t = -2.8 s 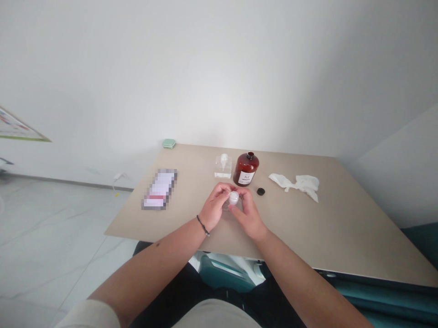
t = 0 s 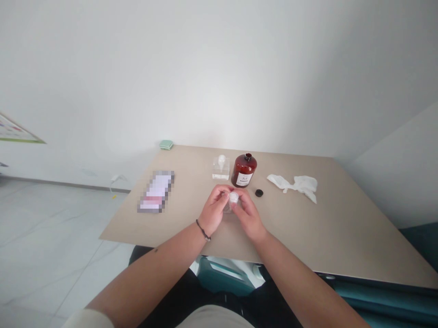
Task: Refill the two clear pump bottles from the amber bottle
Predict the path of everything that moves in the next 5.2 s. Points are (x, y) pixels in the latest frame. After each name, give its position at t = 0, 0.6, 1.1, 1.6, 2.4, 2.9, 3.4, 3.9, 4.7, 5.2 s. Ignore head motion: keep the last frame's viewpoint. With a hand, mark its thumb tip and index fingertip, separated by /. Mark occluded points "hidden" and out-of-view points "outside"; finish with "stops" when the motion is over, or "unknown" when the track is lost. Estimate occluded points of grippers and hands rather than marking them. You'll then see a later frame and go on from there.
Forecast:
left hand: (229, 192)/(230, 195) (229, 192)/(230, 194) (230, 193)/(230, 195) (230, 192)/(230, 195) (230, 192)/(230, 195) (229, 192)/(231, 195) (229, 193)/(231, 194) (228, 193)/(231, 193) (229, 194)/(231, 192) (219, 190)/(228, 185)

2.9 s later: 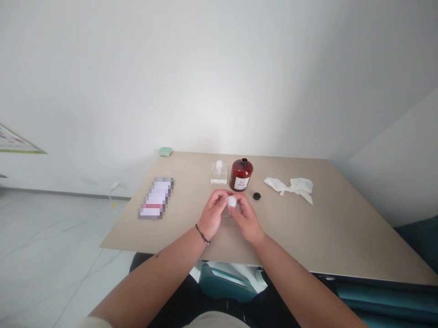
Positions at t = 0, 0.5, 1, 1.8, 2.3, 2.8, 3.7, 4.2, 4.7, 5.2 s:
white pump head: (232, 201) (232, 201) (232, 202) (233, 200) (237, 199) (238, 196) (243, 194) (288, 174) (278, 194) (275, 196)
left hand: (227, 196)/(228, 199) (227, 197)/(229, 197) (226, 197)/(229, 197) (226, 198)/(229, 196) (217, 194)/(225, 189) stops
right hand: (230, 205)/(229, 200) (227, 208)/(229, 198) (227, 208)/(231, 200) (229, 206)/(228, 198) (234, 205)/(233, 197) (234, 201)/(234, 193) (239, 198)/(239, 191) (283, 178)/(282, 173) (282, 194)/(274, 191) (282, 197)/(272, 192)

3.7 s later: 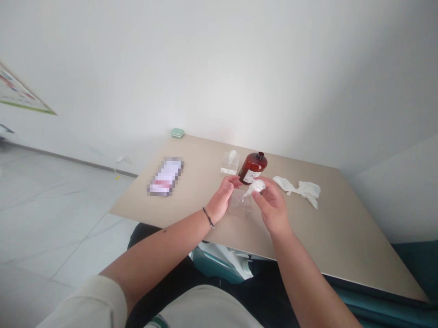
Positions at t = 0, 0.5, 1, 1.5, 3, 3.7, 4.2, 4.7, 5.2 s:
white pump head: (257, 187) (306, 175) (286, 193) (282, 195) hidden hidden hidden hidden hidden
amber bottle with white label: (253, 169) (253, 169) (253, 169) (253, 169) (277, 174) (269, 197) (268, 196) (271, 195) (272, 195)
clear square bottle: (240, 202) (242, 202) (242, 202) (242, 202) (237, 193) (242, 199) stops
left hand: (232, 182)/(239, 179) (231, 182)/(238, 180) (230, 183)/(238, 180) (230, 183)/(238, 180) (239, 207)/(230, 177) (243, 214)/(239, 186) stops
right hand: (253, 190)/(253, 183) (300, 178)/(299, 173) (290, 195)/(282, 190) (289, 197)/(280, 191) (270, 177)/(286, 156) (273, 207)/(264, 184) (273, 206)/(262, 182) (276, 204)/(261, 185) (277, 202)/(262, 186)

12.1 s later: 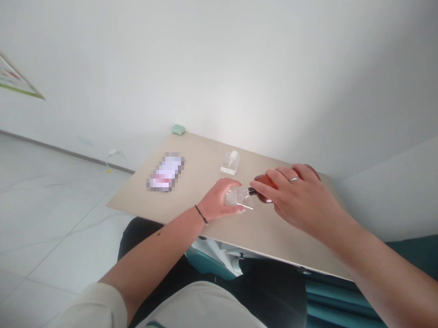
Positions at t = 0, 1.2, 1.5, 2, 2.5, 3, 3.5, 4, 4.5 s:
amber bottle with white label: (275, 187) (275, 185) (276, 184) (277, 184) (276, 182) (278, 180) stops

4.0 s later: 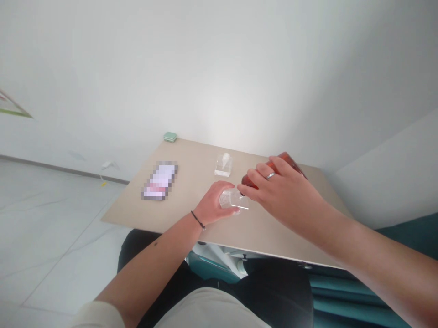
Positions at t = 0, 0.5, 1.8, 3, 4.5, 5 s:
white pump head: hidden hidden hidden hidden (270, 194) (281, 189)
amber bottle with white label: (268, 177) (268, 176) (262, 189) (248, 166) (248, 170) (248, 170)
left hand: (240, 211)/(234, 188) (240, 211)/(234, 188) (239, 209)/(233, 186) (234, 205)/(225, 180) (232, 207)/(229, 184) (235, 207)/(230, 185)
right hand: (258, 186)/(250, 188) (258, 186)/(251, 186) (265, 194)/(249, 182) (241, 168)/(259, 148) (279, 196)/(265, 190) (286, 192)/(278, 183)

